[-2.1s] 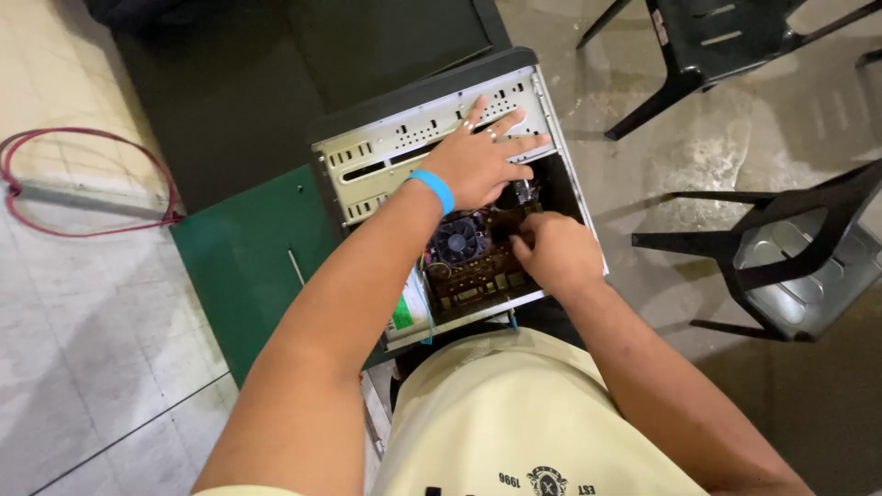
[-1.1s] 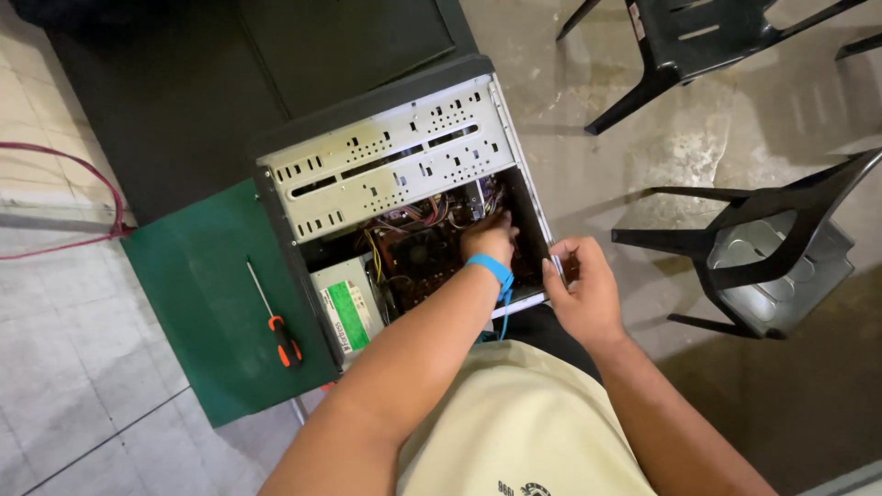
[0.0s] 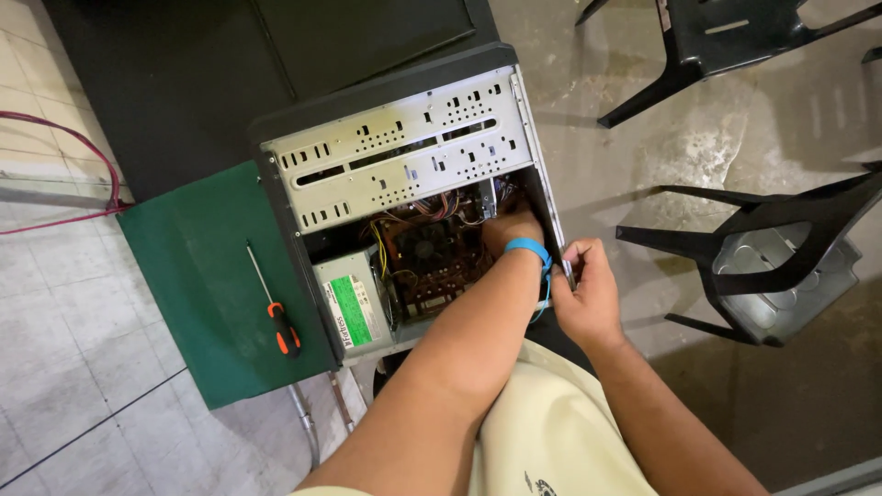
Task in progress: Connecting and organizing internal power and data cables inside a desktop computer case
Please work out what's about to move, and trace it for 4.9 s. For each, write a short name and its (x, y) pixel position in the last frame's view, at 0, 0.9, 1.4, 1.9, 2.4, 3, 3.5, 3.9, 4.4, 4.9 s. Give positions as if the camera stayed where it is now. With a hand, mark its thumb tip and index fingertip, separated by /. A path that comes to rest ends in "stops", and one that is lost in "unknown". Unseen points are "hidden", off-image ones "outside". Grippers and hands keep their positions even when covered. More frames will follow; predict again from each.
left hand: (527, 211)/(529, 221) (524, 234)/(524, 236) (496, 243)/(498, 238) (482, 245)/(485, 249) (519, 252)/(522, 245) (515, 254)/(519, 258) (524, 259)/(523, 268) stops
right hand: (559, 267)/(569, 259) (556, 259)/(569, 257) (560, 258)/(572, 255) (560, 258)/(570, 256) (569, 254)/(570, 257) (582, 253)/(571, 260) stops

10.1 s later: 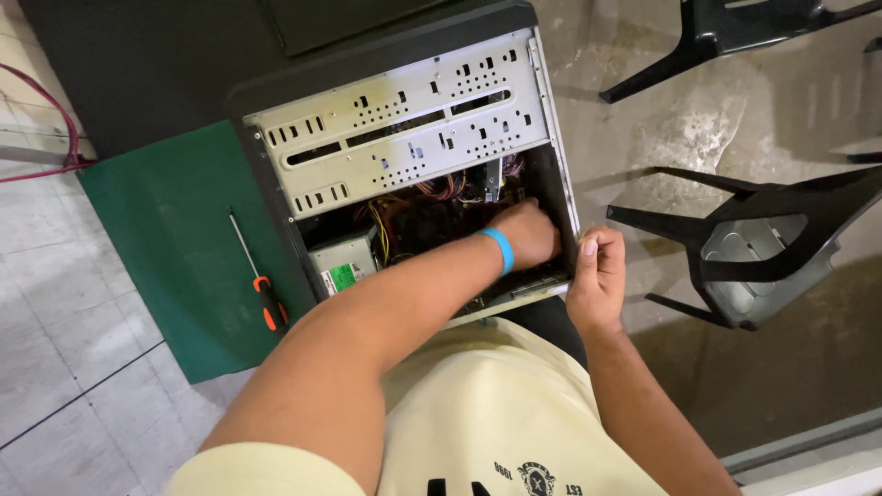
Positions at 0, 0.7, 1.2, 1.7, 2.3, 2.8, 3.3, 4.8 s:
left hand: (539, 239)/(534, 251) (541, 232)/(524, 247) (535, 229)/(525, 244) (535, 232)/(527, 244) (544, 239)/(541, 240) (547, 233)/(547, 233) stops

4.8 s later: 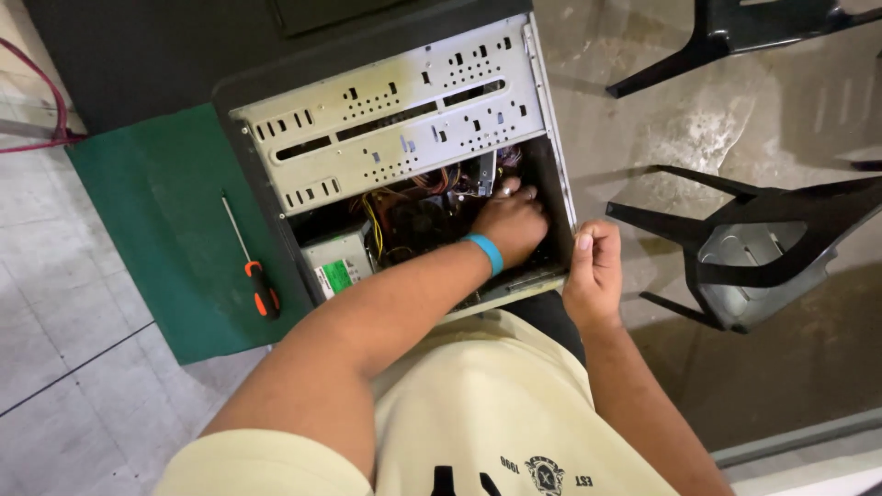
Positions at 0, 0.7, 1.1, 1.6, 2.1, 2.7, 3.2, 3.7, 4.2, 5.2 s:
multicolored power cable with black connector: hidden (513, 234) (499, 234) (504, 220) (492, 210) (493, 206) (492, 205) (506, 235) (502, 224) (493, 203)
left hand: (538, 225)/(536, 227) (514, 243)/(515, 226) (488, 233)/(502, 220) (496, 222)/(506, 211) (491, 213)/(492, 209) (490, 210)/(488, 209) (486, 206)/(487, 208) (512, 239)/(520, 232) (543, 242)/(541, 234) (491, 200)/(496, 199)
right hand: (593, 236)/(582, 239) (592, 236)/(580, 239) (591, 234)/(580, 240) (587, 234)/(577, 240) (588, 233)/(579, 241) (589, 234)/(579, 240) (589, 233)/(579, 240) (589, 233)/(580, 239) (589, 235)/(579, 241) (498, 256)/(484, 228)

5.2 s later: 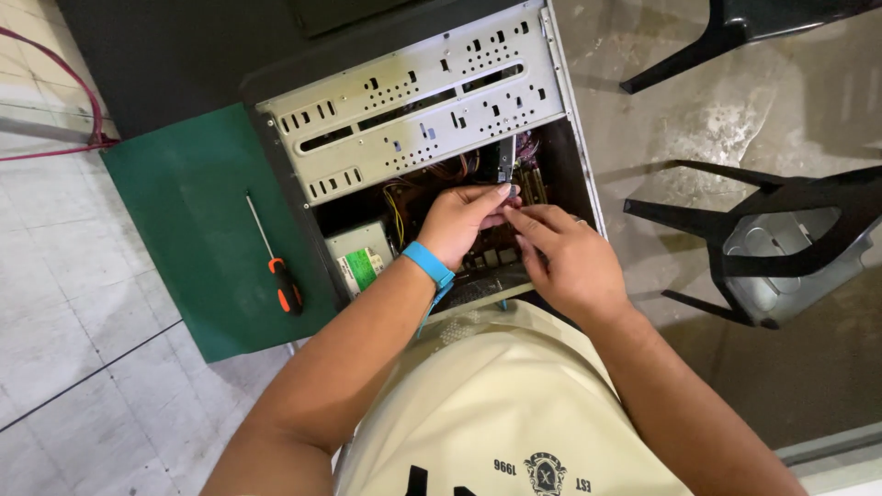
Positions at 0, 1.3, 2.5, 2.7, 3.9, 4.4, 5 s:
left hand: (512, 188)/(516, 188) (512, 185)/(512, 188) (521, 222)/(511, 227) (517, 212)/(514, 207) (514, 204)/(515, 201) (513, 203)/(514, 198) (511, 196)/(514, 193)
right hand: (521, 241)/(506, 214) (517, 246)/(511, 212) (528, 267)/(526, 258) (558, 259)/(545, 249) (530, 243)/(524, 217) (530, 247)/(522, 215) (533, 243)/(529, 202)

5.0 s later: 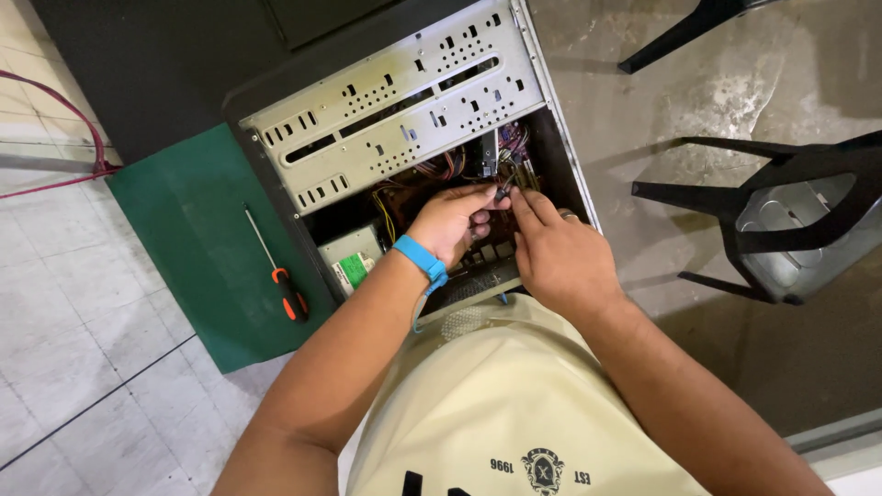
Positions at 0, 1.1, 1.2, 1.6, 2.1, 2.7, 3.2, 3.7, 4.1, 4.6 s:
multicolored power cable with black connector: (502, 192) (508, 185) (486, 190) (475, 191) (498, 221) (497, 220) (500, 221) (497, 220) (495, 213) (481, 213)
left hand: (499, 190)/(503, 187) (519, 187)/(514, 185) (493, 197)/(500, 194) (480, 230)/(474, 228) (493, 214)/(501, 214) (493, 212)/(501, 211) (496, 218)/(500, 206) (494, 215)/(500, 205) (490, 205)/(498, 204) (488, 222)/(484, 206)
right hand: (522, 236)/(516, 195) (549, 224)/(539, 202) (561, 217)/(543, 206) (553, 219)/(536, 213) (531, 235)/(519, 224) (522, 248)/(511, 229) (522, 244)/(511, 229) (520, 244)/(510, 229) (514, 242)/(507, 229) (508, 245)/(509, 224)

